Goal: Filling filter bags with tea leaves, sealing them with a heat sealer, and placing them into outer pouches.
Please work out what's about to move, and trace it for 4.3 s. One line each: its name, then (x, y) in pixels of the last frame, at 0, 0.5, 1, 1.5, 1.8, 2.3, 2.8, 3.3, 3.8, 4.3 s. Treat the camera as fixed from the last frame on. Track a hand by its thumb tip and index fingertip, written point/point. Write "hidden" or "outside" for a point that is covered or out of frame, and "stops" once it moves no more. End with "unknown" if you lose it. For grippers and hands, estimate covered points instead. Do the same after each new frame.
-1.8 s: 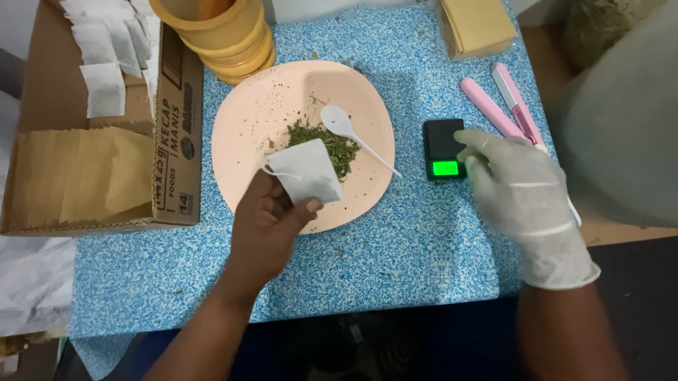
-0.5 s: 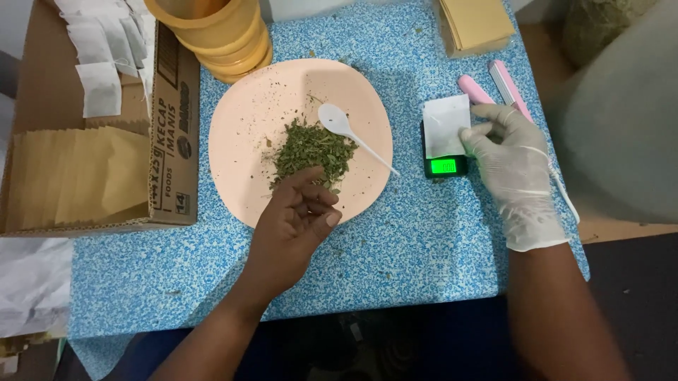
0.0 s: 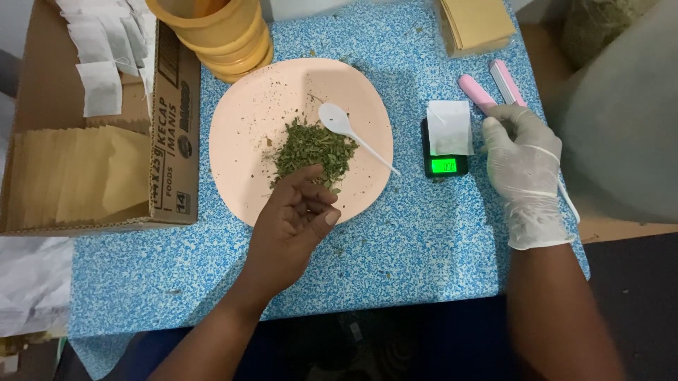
white tea filter bag: (449, 128) (449, 128) (449, 128) (449, 128) (449, 128) (449, 128) (452, 118) (349, 187) (343, 211) (317, 177)
pink heat sealer: (503, 99) (503, 99) (503, 99) (503, 99) (503, 99) (503, 99) (503, 99) (503, 99) (503, 99) (498, 114)
left hand: (331, 214)/(320, 169) (332, 215)/(321, 171) (334, 216)/(323, 171) (335, 216)/(324, 172) (334, 217)/(326, 172) (335, 216)/(325, 172) (326, 211)/(317, 169) (315, 185)/(337, 173) (335, 219)/(342, 169) (306, 197)/(306, 180)
right hand: (493, 121)/(483, 113) (493, 122)/(482, 116) (492, 123)/(481, 116) (492, 122)/(482, 114) (490, 124)/(482, 116) (480, 122)/(481, 110) (475, 120)/(485, 92) (369, 202)/(378, 158) (346, 199)/(355, 165) (486, 132)/(513, 101)

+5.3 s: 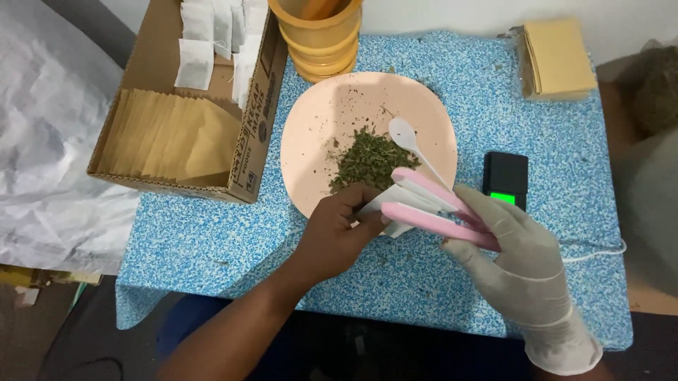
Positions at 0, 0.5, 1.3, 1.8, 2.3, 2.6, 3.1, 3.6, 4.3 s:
white tea filter bag: (391, 206) (395, 219) (396, 219) (397, 220) (397, 220) (397, 218) stops
left hand: (388, 216)/(386, 210) (391, 221)/(387, 220) (391, 218)/(396, 210) (394, 221)/(399, 210) (394, 222)/(397, 212) (392, 218)/(395, 200) stops

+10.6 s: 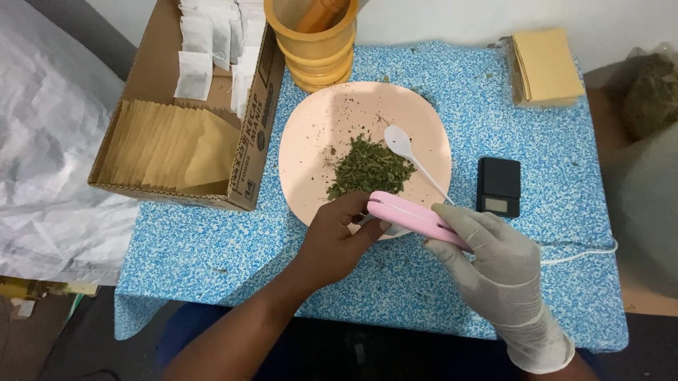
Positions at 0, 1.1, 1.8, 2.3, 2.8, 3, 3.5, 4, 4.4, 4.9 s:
white tea filter bag: (391, 226) (400, 219) (397, 217) (360, 237) (325, 236) (338, 230) (356, 219) (353, 219) (317, 243) (317, 243)
pink heat sealer: (431, 221) (571, 152) (552, 171) stops
brown paper pouch: (548, 65) (548, 65) (548, 65) (548, 65) (548, 65) (548, 65) (544, 66) (573, 46) (402, 204) (372, 210)
left hand: (385, 220)/(392, 207) (383, 216)/(377, 227) (380, 215)/(385, 206) (354, 213)/(355, 194) (322, 209)/(332, 197) (332, 200)/(334, 183) (343, 190)/(344, 179) (340, 188)/(342, 174) (358, 203)/(345, 158) (336, 188)/(338, 172)
right hand: (430, 240)/(441, 209) (559, 169)/(574, 167) (511, 183)/(505, 169) (376, 230)/(386, 191) (433, 193)/(426, 167) (545, 116)/(545, 107) (557, 84)/(569, 92) (608, 67)/(618, 63) (436, 187)/(447, 165) (411, 241)/(431, 178)

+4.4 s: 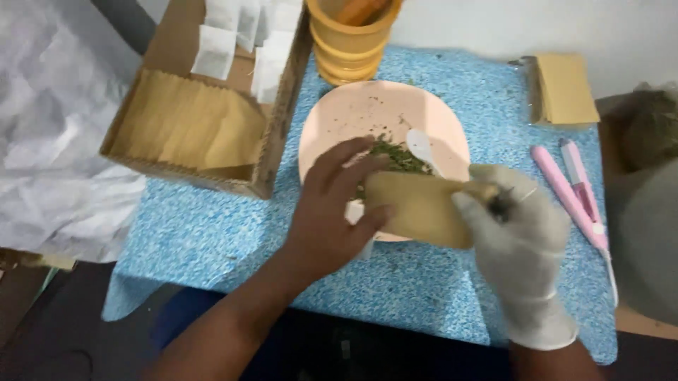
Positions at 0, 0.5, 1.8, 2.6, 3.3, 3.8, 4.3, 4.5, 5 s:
brown paper pouch: (426, 208) (398, 213) (444, 199) (428, 204) (419, 212) (402, 251) (392, 250) (397, 253) (412, 244)
left hand: (393, 204)/(383, 159) (371, 188)/(374, 172) (421, 248)/(422, 231) (419, 241)/(414, 239) (397, 222)/(402, 185) (393, 237)/(400, 221) (381, 242)/(394, 220) (388, 249)/(402, 226) (377, 240)/(392, 217)
right hand: (463, 195)/(476, 174) (436, 246)/(457, 185) (423, 257)/(431, 234) (434, 245)/(428, 229) (436, 248)/(423, 249) (434, 278)/(419, 279) (452, 267)/(431, 243) (434, 279)/(412, 240) (442, 261)/(428, 234)

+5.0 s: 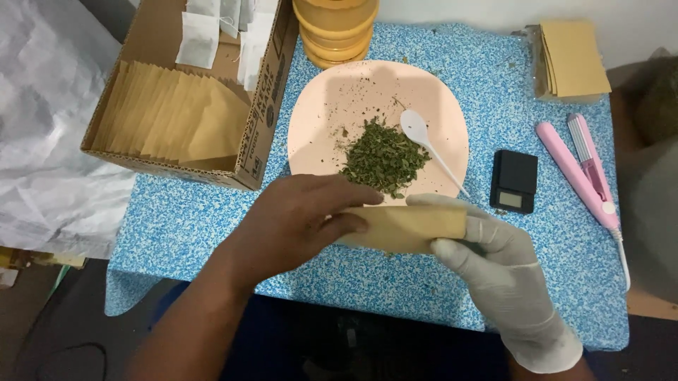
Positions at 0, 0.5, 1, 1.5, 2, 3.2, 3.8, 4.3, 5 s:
brown paper pouch: (400, 228) (407, 226) (410, 230) (405, 217) (360, 216) (357, 210) (358, 217) (359, 216) (372, 240)
left hand: (364, 224)/(379, 199) (363, 206)/(367, 204) (368, 207)/(375, 208) (360, 195)/(379, 155) (354, 186)/(337, 128) (333, 170)/(343, 121) (338, 182)/(357, 143) (344, 181)/(358, 142) (377, 262)/(402, 203)
right hand: (433, 245)/(419, 217) (435, 258)/(418, 231) (436, 254)/(418, 238) (419, 249)/(440, 179) (392, 245)/(380, 219) (384, 252)/(373, 237) (369, 262)/(365, 238) (363, 246)/(372, 232) (395, 255)/(366, 251)

